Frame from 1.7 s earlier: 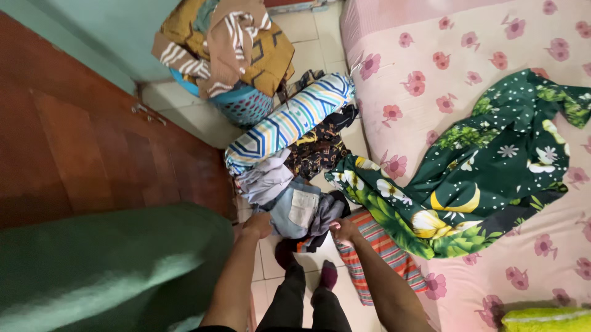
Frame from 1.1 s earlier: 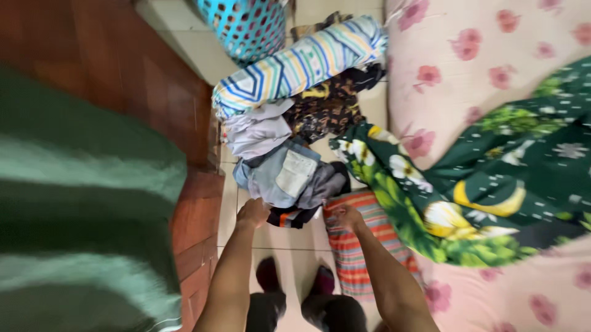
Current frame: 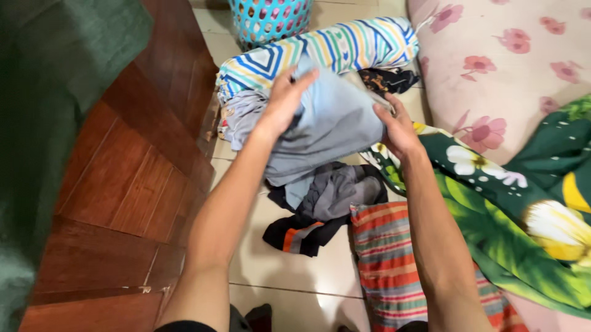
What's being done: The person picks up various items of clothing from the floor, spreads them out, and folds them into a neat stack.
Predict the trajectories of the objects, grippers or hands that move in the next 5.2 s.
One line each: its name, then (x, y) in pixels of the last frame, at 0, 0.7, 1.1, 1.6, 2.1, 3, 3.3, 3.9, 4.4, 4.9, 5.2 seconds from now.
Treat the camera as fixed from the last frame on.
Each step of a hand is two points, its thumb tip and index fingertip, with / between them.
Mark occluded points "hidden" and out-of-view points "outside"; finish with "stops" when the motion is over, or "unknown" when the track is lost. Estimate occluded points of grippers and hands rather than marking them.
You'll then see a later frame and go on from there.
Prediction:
light blue denim shorts: (323, 124) (263, 120) (256, 169) (251, 167) (244, 162) (291, 157) (300, 150) (288, 175) (459, 5) hidden hidden
blue-gray crumpled garment: (344, 189) (344, 189) (336, 188) (335, 167) (329, 142) (343, 181) stops
left hand: (313, 74)/(297, 66) (256, 51)/(240, 31) (256, 132)/(247, 115) (236, 139)/(228, 118) (244, 112)/(226, 97) (276, 135)/(272, 132) (282, 161)/(287, 166) (272, 144)/(266, 142) (354, 6)/(338, 10) outside unknown
right hand: (381, 106)/(389, 92) (339, 151)/(348, 134) (337, 210)/(333, 181) (349, 152)/(349, 150) (344, 149)/(340, 143) (341, 133)/(344, 119) (338, 136)/(344, 112) (335, 151)/(341, 131) (505, 54)/(522, 26) outside unknown

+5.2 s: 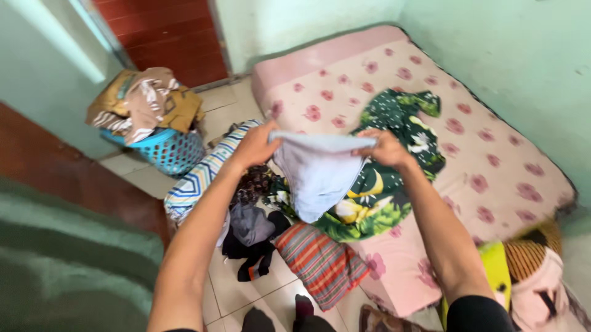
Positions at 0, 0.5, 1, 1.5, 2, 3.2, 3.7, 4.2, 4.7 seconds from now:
light blue denim shorts: (319, 171) (321, 138) (338, 215) (368, 295) outside outside outside outside outside
left hand: (280, 139)/(277, 129) (281, 97)/(287, 82) (339, 165)/(338, 149) (370, 261)/(403, 247) outside outside outside unknown
right hand: (357, 156)/(357, 143) (351, 132)/(360, 120) (372, 216)/(402, 232) (402, 313)/(428, 311) outside outside unknown

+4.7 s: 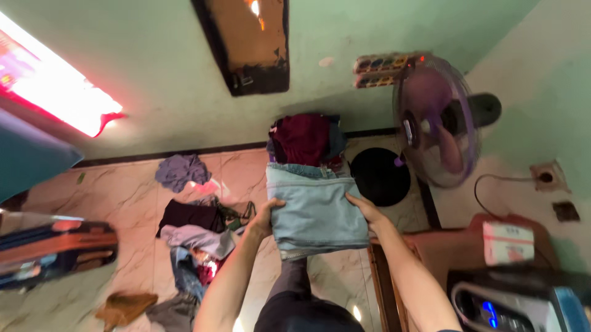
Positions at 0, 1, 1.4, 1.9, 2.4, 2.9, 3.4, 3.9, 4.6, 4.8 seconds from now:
light blue denim shorts: (316, 212) (302, 140) (306, 144) stops
dark olive-gray shorts: (171, 314) (171, 314) (171, 314) (171, 314) (171, 314) (171, 314) (171, 314) outside outside outside
left hand: (283, 204)/(293, 203) (280, 131)/(264, 120) (295, 162)/(287, 147) (242, 199)/(226, 195) (227, 316)/(210, 325) outside outside outside outside outside
right hand: (347, 194)/(339, 196) (324, 132)/(334, 122) (312, 151)/(313, 137) (283, 167)/(280, 159) (234, 232)/(228, 227) (216, 325)/(215, 325) outside outside/(194, 327) outside outside

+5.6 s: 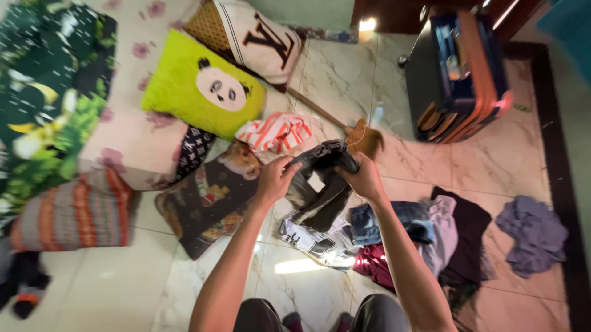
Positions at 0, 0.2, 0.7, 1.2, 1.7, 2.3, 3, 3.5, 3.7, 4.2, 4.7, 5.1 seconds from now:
dark olive-gray shorts: (320, 183) (313, 176) (86, 203) (96, 208) (178, 182) (188, 153) (105, 67) (120, 113) (129, 139) (162, 127) (193, 106) (303, 107)
left hand: (299, 162)/(294, 159) (279, 141)/(277, 128) (67, 77)/(93, 59) (9, 144)/(33, 127) (173, 150)/(192, 153) (88, 86)/(131, 73) outside outside outside outside outside (101, 70)/outside
right hand: (338, 170)/(345, 163) (353, 173)/(363, 154) (225, 198)/(246, 118) (115, 176)/(170, 155) (68, 62)/(132, 88) (320, 26)/(280, 59) outside outside (260, 97)/(296, 45) (354, 86)/(357, 69) outside (421, 131)/(472, 27)

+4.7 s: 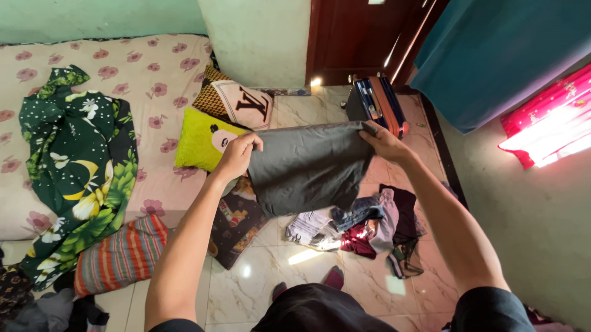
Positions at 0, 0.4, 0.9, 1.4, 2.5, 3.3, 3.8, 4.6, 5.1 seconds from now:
dark olive-gray shorts: (309, 168) (336, 164) (358, 156) (344, 162) (404, 186) (464, 277) (490, 320) outside outside
left hand: (253, 142)/(257, 143) (287, 163)/(287, 126) (314, 128)/(299, 94) (315, 137)/(299, 114) (443, 151)/(455, 124) (475, 223)/(479, 247) (530, 319)/(566, 306) (577, 306)/(587, 309) outside
right hand: (361, 133)/(355, 129) (375, 163)/(382, 128) (429, 103)/(409, 105) (397, 138)/(389, 135) (443, 207)/(449, 186) (542, 288)/(540, 276) outside outside outside

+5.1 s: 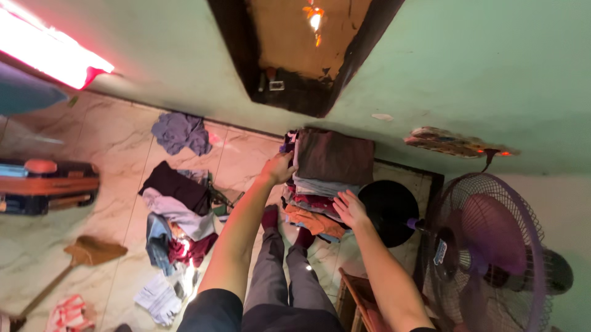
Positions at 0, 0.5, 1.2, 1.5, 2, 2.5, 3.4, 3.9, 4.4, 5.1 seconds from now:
white printed sports jersey: (162, 298) (162, 298) (162, 298) (162, 298) (162, 298) outside outside outside outside outside
left hand: (296, 167)/(292, 150) (288, 216)/(274, 202) outside outside outside outside outside outside outside outside
right hand: (343, 192)/(346, 186) (321, 189)/(318, 184) (202, 312)/(200, 313) outside outside outside outside outside outside outside

